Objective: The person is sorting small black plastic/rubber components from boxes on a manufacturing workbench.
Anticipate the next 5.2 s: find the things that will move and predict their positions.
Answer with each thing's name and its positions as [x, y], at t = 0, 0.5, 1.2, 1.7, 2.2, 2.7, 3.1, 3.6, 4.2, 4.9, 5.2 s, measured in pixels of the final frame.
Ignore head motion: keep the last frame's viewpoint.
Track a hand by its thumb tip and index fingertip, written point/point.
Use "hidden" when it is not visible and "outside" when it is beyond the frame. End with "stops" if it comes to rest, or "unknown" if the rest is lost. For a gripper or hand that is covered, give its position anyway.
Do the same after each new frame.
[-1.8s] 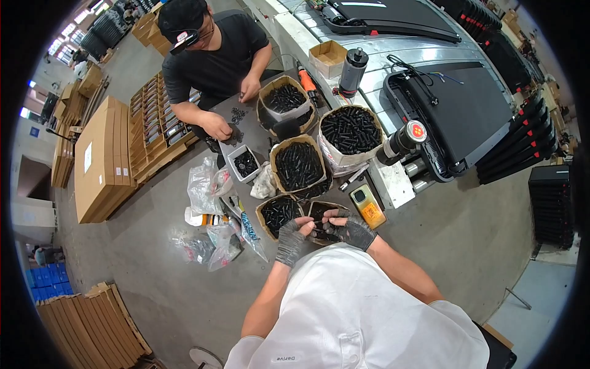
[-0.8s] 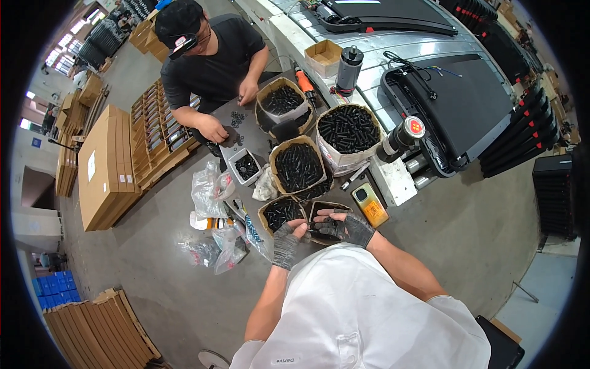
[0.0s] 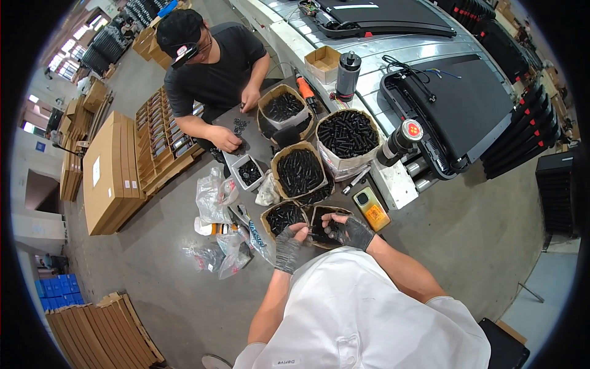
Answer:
small black bolt: [309, 230] [310, 229] [314, 227] [316, 225] [320, 225] [320, 225] [315, 225] [317, 222] [315, 226] hidden hidden
right hand: [335, 217]/[324, 219] [333, 217]/[322, 219] [335, 227]/[318, 217] [330, 226]/[317, 220] [325, 228]/[315, 219] [328, 224]/[318, 219] [321, 222]/[319, 221] [324, 220]/[319, 219] [321, 226]/[317, 221] [339, 218]/[324, 218] [339, 225]/[325, 219]

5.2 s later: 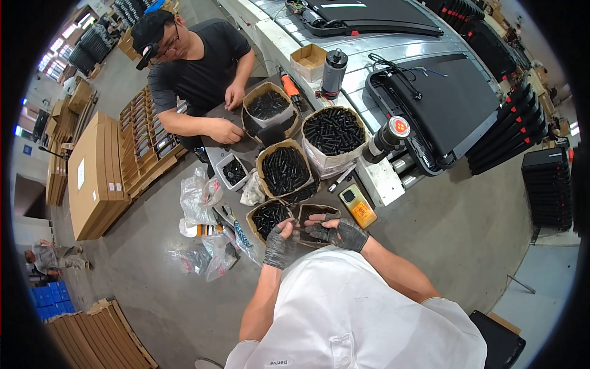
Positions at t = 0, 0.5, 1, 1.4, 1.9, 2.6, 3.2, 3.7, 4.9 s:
left hand: [289, 224]/[292, 219] [289, 224]/[293, 219] [290, 223]/[293, 218] [292, 222]/[294, 216] [296, 221]/[296, 215] [295, 220]/[296, 214] [295, 219]/[295, 214] [305, 226]/[301, 211] [308, 233]/[304, 220]
right hand: [327, 223]/[312, 218] [322, 224]/[311, 219] [321, 223]/[309, 220] [320, 225]/[310, 221] [317, 222]/[313, 221] [312, 220]/[308, 218] [308, 222]/[307, 218] [310, 222]/[308, 217] [308, 227]/[305, 223]

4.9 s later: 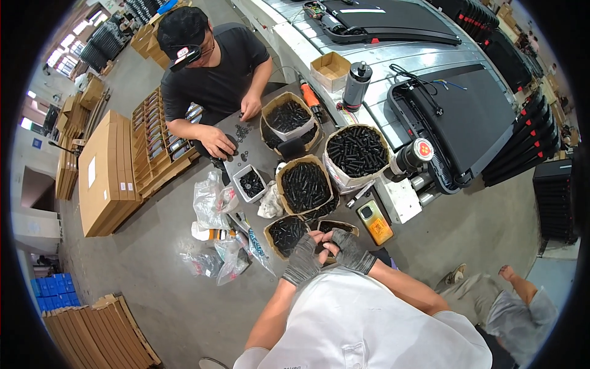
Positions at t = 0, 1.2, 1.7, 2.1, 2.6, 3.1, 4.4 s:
small black bolt: [322, 240] [306, 220] hidden hidden hidden hidden hidden
left hand: [326, 250]/[322, 237] [302, 218]/[301, 213] [280, 179]/[273, 175] [277, 177]/[271, 171] [279, 178]/[286, 169] [277, 176]/[278, 173] [276, 177]/[277, 167]
right hand: [326, 245]/[323, 240] [322, 227]/[311, 231] [334, 230]/[325, 231] [334, 229]/[325, 231] [336, 229]/[328, 230] [337, 228]/[329, 229] [341, 228]/[333, 229]

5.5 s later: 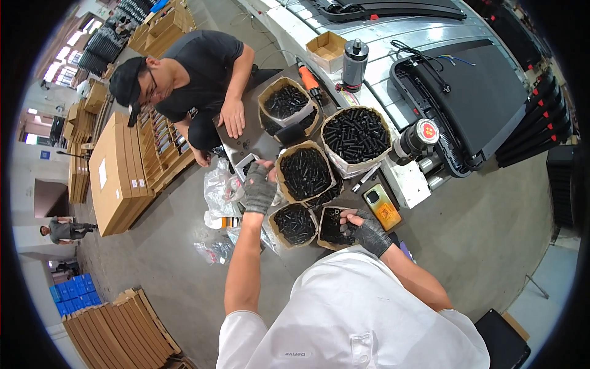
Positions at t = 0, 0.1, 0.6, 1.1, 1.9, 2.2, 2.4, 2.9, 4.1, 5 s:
small black bolt: hidden hidden hidden [321, 234] [337, 230] [336, 228] [330, 230] [333, 233] [337, 232] hidden
left hand: [273, 172]/[271, 166] [273, 197]/[272, 192] [293, 225]/[289, 222] [315, 230]/[312, 228] [334, 233]/[333, 225] [333, 233]/[331, 225] [326, 234]/[325, 228] [328, 237]/[328, 232] [334, 238]/[328, 237] [314, 233]/[315, 227]
right hand: [351, 216]/[343, 215] [353, 218]/[346, 215] [355, 222]/[346, 220] [332, 234]/[327, 232] [342, 230]/[337, 230] [341, 229]/[339, 225] [357, 222]/[344, 223] [351, 237]/[341, 229] [345, 232]/[341, 229] [344, 224]/[340, 221]

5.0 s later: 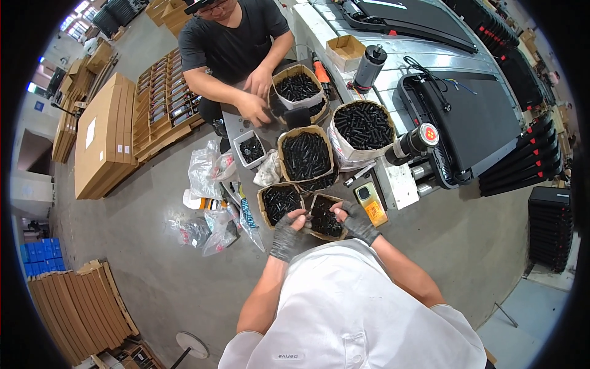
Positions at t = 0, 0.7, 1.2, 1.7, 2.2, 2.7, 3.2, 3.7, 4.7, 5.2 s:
small black bolt: hidden hidden [314, 222] [318, 221] [320, 216] [321, 216] [322, 213] [322, 213] [313, 200] hidden
left hand: [302, 218]/[304, 212] [295, 225]/[298, 220] [307, 223]/[310, 220] [309, 224]/[312, 220] [314, 220]/[314, 215] [314, 219]/[316, 215] [317, 216]/[319, 211] [321, 217]/[319, 206] [316, 203]/[313, 196] [301, 176]/[298, 176]
right hand: [333, 214]/[330, 210] [325, 219]/[326, 215] [338, 218]/[331, 218] [333, 216]/[328, 215] [330, 214]/[325, 211] [328, 217]/[324, 211] [327, 215]/[324, 210] [326, 218]/[325, 212] [324, 200]/[311, 200] [320, 191]/[307, 194]

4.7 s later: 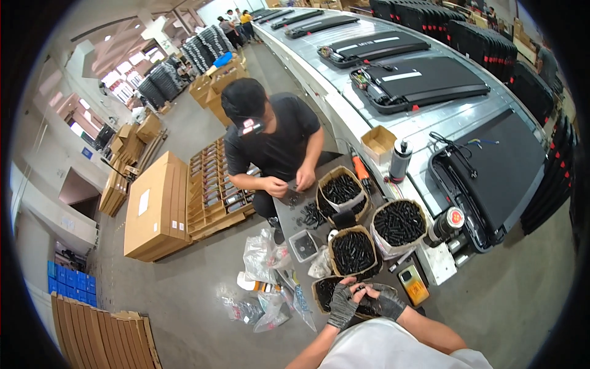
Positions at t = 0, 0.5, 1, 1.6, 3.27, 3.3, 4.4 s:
left hand: [363, 290]/[361, 284] [350, 270]/[347, 269] [341, 235]/[337, 232] [339, 230]/[336, 227] [334, 294]/[331, 290] [333, 294]/[331, 291] [358, 293]/[356, 288]
right hand: [369, 287]/[359, 288] [366, 280]/[355, 283] [374, 289]/[366, 289] [375, 288]/[367, 288] [383, 296]/[378, 295] [381, 296]/[375, 295] [362, 295]/[360, 293]

